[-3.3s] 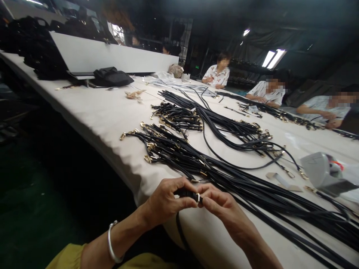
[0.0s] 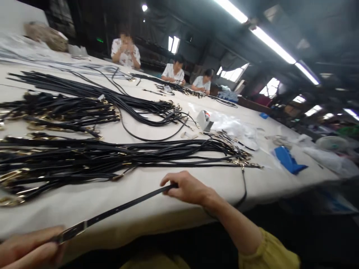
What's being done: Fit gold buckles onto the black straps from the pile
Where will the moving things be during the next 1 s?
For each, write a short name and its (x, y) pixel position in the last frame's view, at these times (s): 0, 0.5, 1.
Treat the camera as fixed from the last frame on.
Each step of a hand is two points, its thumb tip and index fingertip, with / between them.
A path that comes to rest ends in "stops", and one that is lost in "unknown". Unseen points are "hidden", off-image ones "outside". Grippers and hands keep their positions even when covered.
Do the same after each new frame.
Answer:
black strap with gold buckle: (151, 194) (170, 158) (159, 167)
right hand: (169, 191)/(164, 184) (272, 123)/(263, 131) (181, 148)/(179, 141)

